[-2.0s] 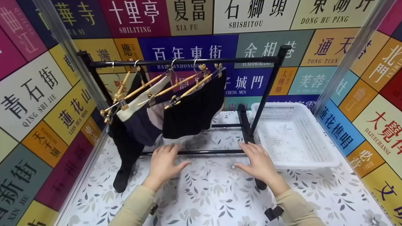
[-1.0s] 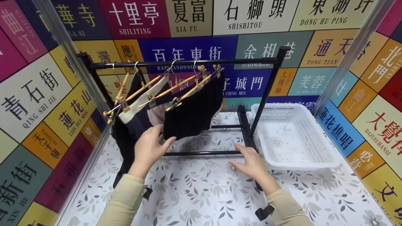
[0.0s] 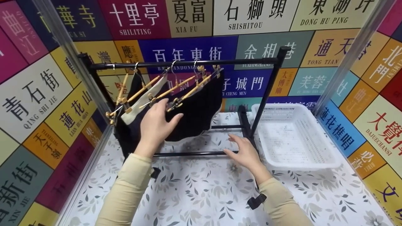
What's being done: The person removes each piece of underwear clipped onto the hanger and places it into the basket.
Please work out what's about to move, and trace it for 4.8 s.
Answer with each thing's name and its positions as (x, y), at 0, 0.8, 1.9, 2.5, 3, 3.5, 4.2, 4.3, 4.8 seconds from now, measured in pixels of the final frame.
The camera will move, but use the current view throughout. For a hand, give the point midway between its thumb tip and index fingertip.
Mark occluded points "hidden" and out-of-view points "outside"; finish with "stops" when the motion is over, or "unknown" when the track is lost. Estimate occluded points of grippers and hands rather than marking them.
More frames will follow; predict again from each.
black underwear with lettered waistband: (197, 112) (197, 112) (201, 110) (202, 108) (200, 106) (205, 128) (213, 145) (214, 145) (216, 151)
wooden clip hanger: (194, 89) (194, 89) (197, 87) (195, 85) (192, 84) (202, 104) (212, 122) (212, 123) (214, 129)
left hand: (178, 104) (186, 94) (180, 95) (179, 93) (175, 94) (181, 110) (189, 121) (190, 121) (190, 126)
right hand: (230, 139) (229, 128) (239, 109) (245, 93) (246, 89) (246, 95) (252, 111) (253, 113) (256, 121)

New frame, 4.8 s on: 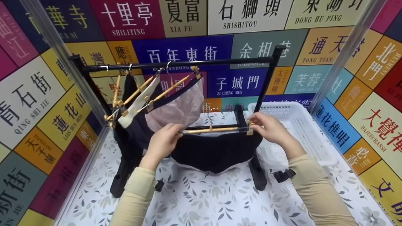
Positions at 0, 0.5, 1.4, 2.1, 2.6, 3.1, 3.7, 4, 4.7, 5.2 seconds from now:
black underwear with lettered waistband: (214, 151) (215, 158) (216, 163) (216, 162) (216, 160) (217, 169) stops
wooden clip hanger: (211, 129) (213, 138) (214, 148) (214, 146) (212, 143) (213, 142) (216, 141) (217, 141) stops
left hand: (187, 127) (188, 133) (189, 144) (189, 144) (188, 142) (189, 141) (191, 139) (192, 139) stops
right hand: (253, 121) (254, 130) (252, 142) (252, 140) (251, 135) (251, 134) (254, 133) (254, 133) (241, 135) (239, 137)

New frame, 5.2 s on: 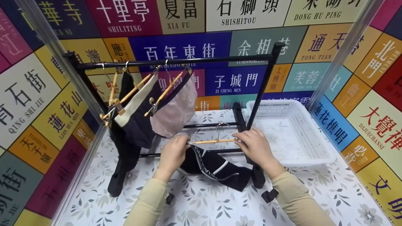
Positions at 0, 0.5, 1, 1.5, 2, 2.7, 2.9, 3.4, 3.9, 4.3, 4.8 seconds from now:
left hand: (193, 139) (194, 139) (194, 137) (196, 137) (196, 139) (196, 138) (195, 137) (192, 130) stops

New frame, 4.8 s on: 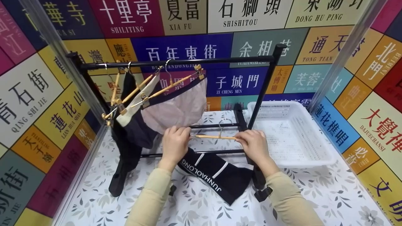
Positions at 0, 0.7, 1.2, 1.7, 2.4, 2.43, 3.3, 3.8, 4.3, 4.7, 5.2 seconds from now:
wooden clip hanger: (219, 137) (220, 140) (218, 142) (217, 144) (215, 145) (215, 145) (210, 144) (201, 142) (195, 142) (192, 142) (191, 143)
left hand: (195, 129) (199, 133) (203, 137) (204, 139) (201, 142) (201, 142) (196, 142) (189, 142) (184, 142) (182, 142) (181, 143)
right hand: (239, 135) (240, 137) (238, 139) (236, 140) (235, 141) (235, 141) (232, 143) (228, 150) (223, 158) (221, 162) (218, 168)

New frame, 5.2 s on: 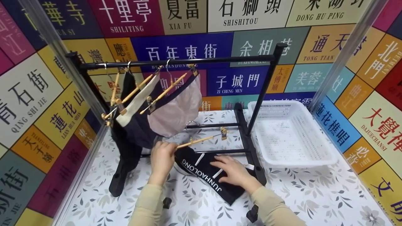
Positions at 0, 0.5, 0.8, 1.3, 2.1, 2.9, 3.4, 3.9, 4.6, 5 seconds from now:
black underwear with lettered waistband: (212, 175) (213, 174) (212, 174) (212, 174) (210, 172) (219, 158) (248, 149) (273, 132) (289, 123) (294, 124)
wooden clip hanger: (192, 143) (191, 143) (191, 144) (191, 144) (194, 146) (197, 141) (195, 137) (189, 136) (184, 135) (181, 135)
left hand: (181, 143) (181, 143) (181, 144) (181, 144) (183, 148) (185, 145) (182, 142) (177, 141) (173, 141) (171, 141)
right hand: (219, 168) (218, 171) (218, 171) (219, 171) (221, 168) (235, 148) (258, 133) (285, 119) (304, 109) (308, 109)

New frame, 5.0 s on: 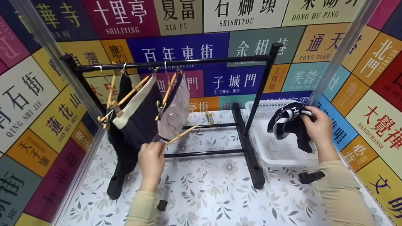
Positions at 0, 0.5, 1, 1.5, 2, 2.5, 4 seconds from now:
black underwear with lettered waistband: (291, 123) (290, 125) (287, 129) (282, 137) (279, 141) (275, 146) (274, 148)
wooden clip hanger: (179, 136) (177, 135) (177, 136) (178, 135) (179, 135) (180, 134) (195, 115)
left hand: (168, 142) (166, 142) (166, 142) (167, 142) (168, 142) (169, 140) (179, 121)
right hand: (305, 108) (304, 110) (301, 116) (296, 123) (292, 131) (289, 139) (288, 144)

